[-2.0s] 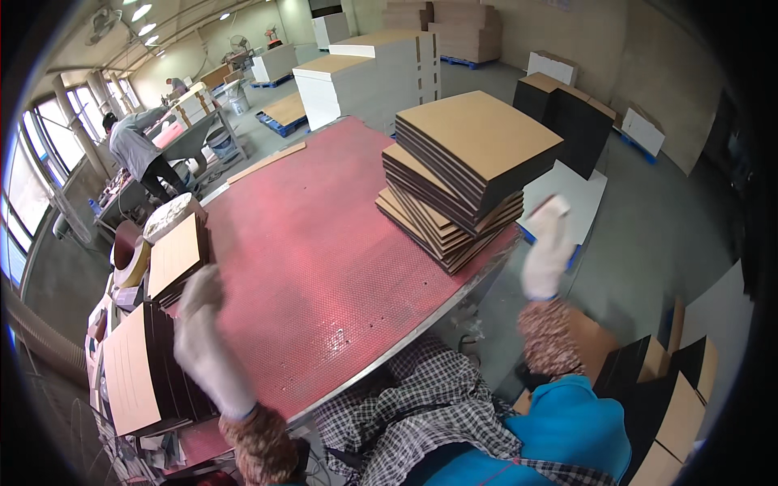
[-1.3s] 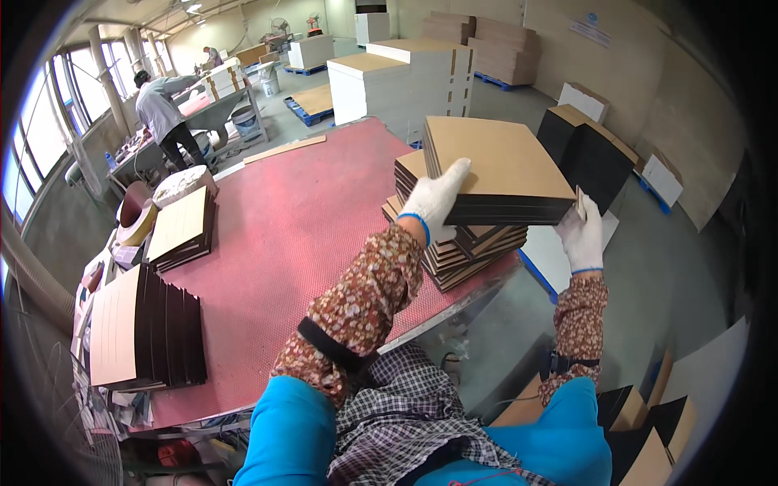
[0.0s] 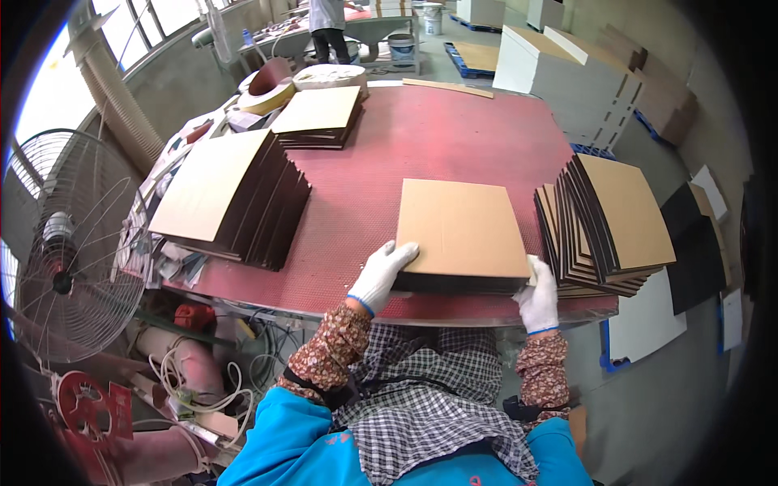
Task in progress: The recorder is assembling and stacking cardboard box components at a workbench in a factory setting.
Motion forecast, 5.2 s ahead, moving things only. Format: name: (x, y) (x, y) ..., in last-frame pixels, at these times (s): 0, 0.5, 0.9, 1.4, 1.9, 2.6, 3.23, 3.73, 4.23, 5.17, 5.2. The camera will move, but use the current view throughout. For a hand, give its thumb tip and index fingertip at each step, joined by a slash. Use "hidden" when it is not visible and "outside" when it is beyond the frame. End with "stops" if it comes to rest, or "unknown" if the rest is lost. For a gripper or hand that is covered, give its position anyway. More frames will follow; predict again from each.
small white sanding block: (531, 270) (520, 283) (501, 278) (497, 234) (492, 214) (492, 283) (478, 201) (491, 291) (470, 244) (487, 287) (493, 284)
tan grooved panel with dark edges: (459, 227) (459, 243) (464, 245) (463, 245) (462, 245) (469, 246) (468, 246) (473, 243) stops
left hand: (412, 244)/(411, 242) (418, 246)/(389, 219) (418, 247)/(402, 225) unknown
right hand: (540, 259)/(525, 254) (522, 280)/(523, 289) (498, 281)/(506, 284) (492, 239)/(502, 242) (491, 220)/(496, 221) (490, 291)/(493, 285) (475, 208)/(484, 209) (484, 293)/(495, 297) (464, 254)/(475, 253) (488, 302)/(490, 292) (494, 297)/(497, 287)

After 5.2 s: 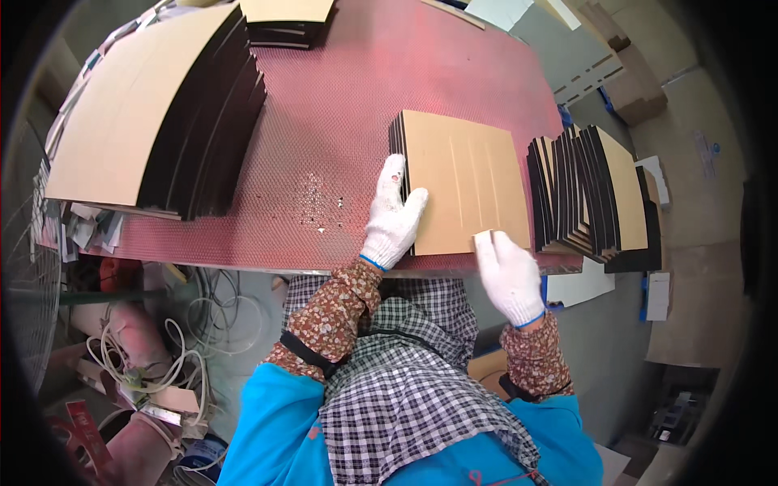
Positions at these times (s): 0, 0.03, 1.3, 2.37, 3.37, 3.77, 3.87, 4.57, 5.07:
small white sanding block: (483, 238) (490, 236) (332, 194) (335, 202) (493, 208) (483, 142) (484, 149) (483, 229) (470, 142)
tan grooved panel with dark edges: (466, 182) (466, 182) (163, 118) (126, 103) stops
tan grooved panel with dark edges: hidden hidden (489, 196) (489, 196) (463, 188) stops
left hand: (421, 193)/(398, 158) (422, 193)/(399, 160) (68, 203)/(86, 180) (63, 233)/(50, 204) (412, 180)/(389, 146) stops
right hand: (484, 255)/(485, 243) (491, 250)/(493, 239) (343, 177)/(315, 175) (337, 211)/(340, 213) (490, 213)/(496, 212) (482, 149)/(486, 149) (483, 155)/(487, 157) (480, 232)/(485, 232) (468, 149)/(473, 149)

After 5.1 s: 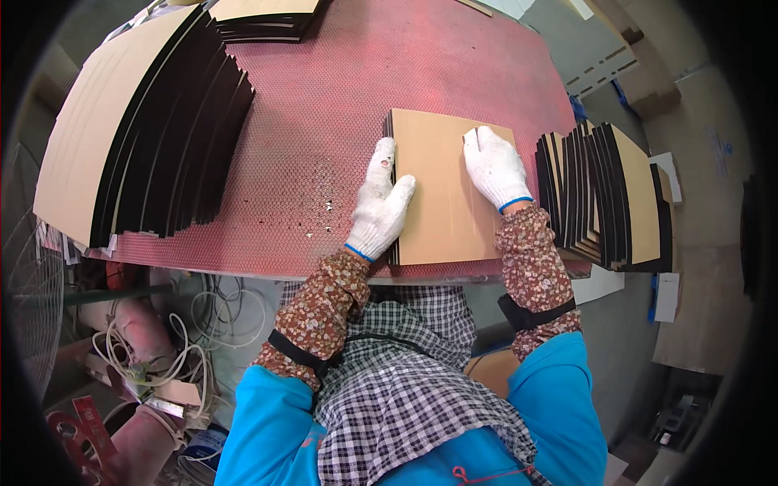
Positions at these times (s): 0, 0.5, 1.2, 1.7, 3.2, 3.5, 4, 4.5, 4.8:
small white sanding block: (470, 136) (483, 244) (454, 136) (464, 205) (203, 281) (116, 230) (101, 213) (290, 196) (494, 236)
tan grooved panel with dark edges: (459, 186) (459, 185) (456, 184) (461, 184) (101, 145) (97, 116) stops
right hand: (468, 145)/(474, 144) (481, 252)/(483, 246) (451, 146)/(457, 144) (462, 221)/(465, 212) (200, 269)/(201, 225) (110, 235)/(125, 212) (100, 216)/(112, 134) (301, 214)/(312, 204) (488, 244)/(492, 237)

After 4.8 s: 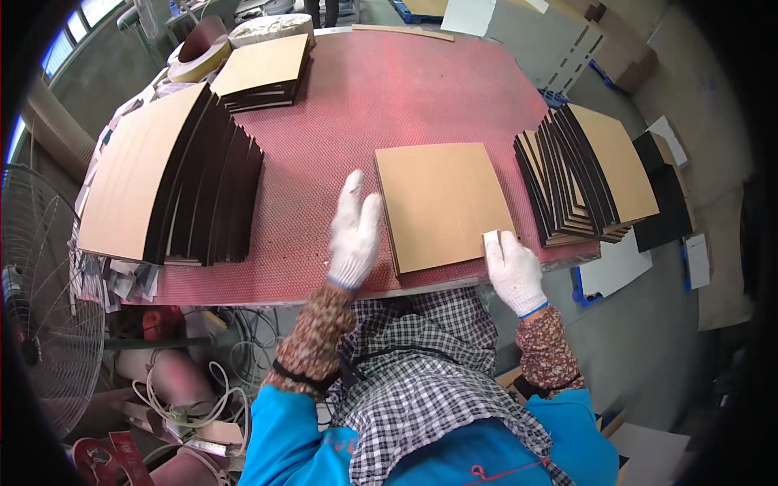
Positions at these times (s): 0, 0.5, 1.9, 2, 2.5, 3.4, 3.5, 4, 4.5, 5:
small white sanding block: (491, 238) (489, 240) (480, 248) (475, 242) (447, 156) (452, 227) (444, 204) (438, 173) (495, 241) (496, 255)
left hand: (374, 198)/(356, 174) (410, 202)/(378, 175) (412, 203)/(381, 176) (413, 203)/(381, 178) (412, 205)/(379, 178) (414, 202)/(382, 177) (414, 204)/(381, 177) (416, 201)/(383, 175) (406, 207)/(381, 184) (377, 243)/(368, 226)
right hand: (487, 246)/(490, 239) (489, 242)/(499, 246) (485, 256)/(487, 248) (474, 252)/(477, 245) (446, 160)/(455, 159) (450, 237)/(455, 233) (445, 213)/(450, 210) (433, 179)/(440, 177) (492, 245)/(502, 241) (499, 247)/(493, 257)

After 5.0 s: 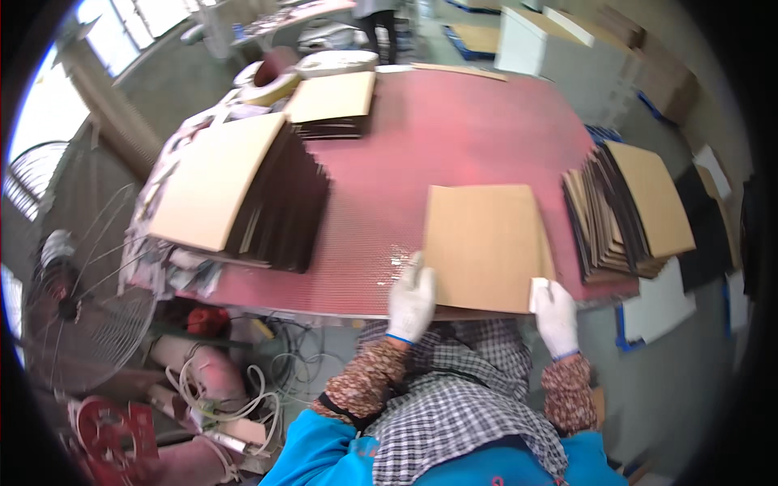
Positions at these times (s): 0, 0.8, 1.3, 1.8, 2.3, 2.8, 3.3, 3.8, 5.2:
small white sanding block: (539, 290) (277, 269) (239, 242) (351, 250) (536, 280) (527, 249) (517, 204) (526, 287) (507, 285)
tan grooved panel with dark edges: (483, 247) (227, 191) (221, 180) (209, 178) stops
left hand: (430, 269)/(423, 254) (156, 232)/(170, 229) (143, 215)/(156, 205) (149, 291)/(142, 259) (462, 238)/(439, 212) (457, 242)/(439, 212) (460, 244)/(439, 213) (460, 241)/(441, 211) (466, 241)/(442, 213)
right hand: (542, 282)/(537, 292) (278, 265)/(273, 242) (235, 244)/(242, 227) (356, 265)/(352, 255) (537, 286)/(542, 284) (525, 254)/(533, 254) (515, 209)/(521, 208) (528, 298)/(530, 287) (506, 292)/(513, 292)

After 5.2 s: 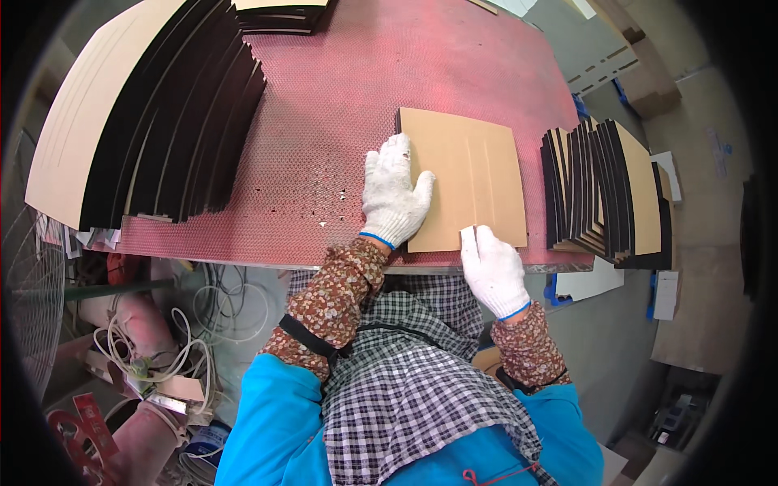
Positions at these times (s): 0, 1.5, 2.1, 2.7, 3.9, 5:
small white sanding block: (468, 233) (509, 226) (497, 245) (345, 297) (113, 217) (490, 225)
tan grooved panel with dark edges: (464, 180) (459, 181) (454, 177) (151, 116) (113, 85) (90, 95)
tan grooved panel with dark edges: hidden hidden hidden (512, 222) (512, 222) (463, 186)
left hand: (425, 175)/(399, 137) (416, 189)/(394, 153) (400, 198)/(387, 167) (31, 229)/(46, 192) (28, 177)/(37, 159) (418, 179)/(394, 143)
right hand: (467, 242)/(473, 242) (507, 225)/(512, 230) (504, 241)/(489, 239) (368, 292)/(324, 221) (113, 238)/(126, 207) (489, 228)/(495, 231)

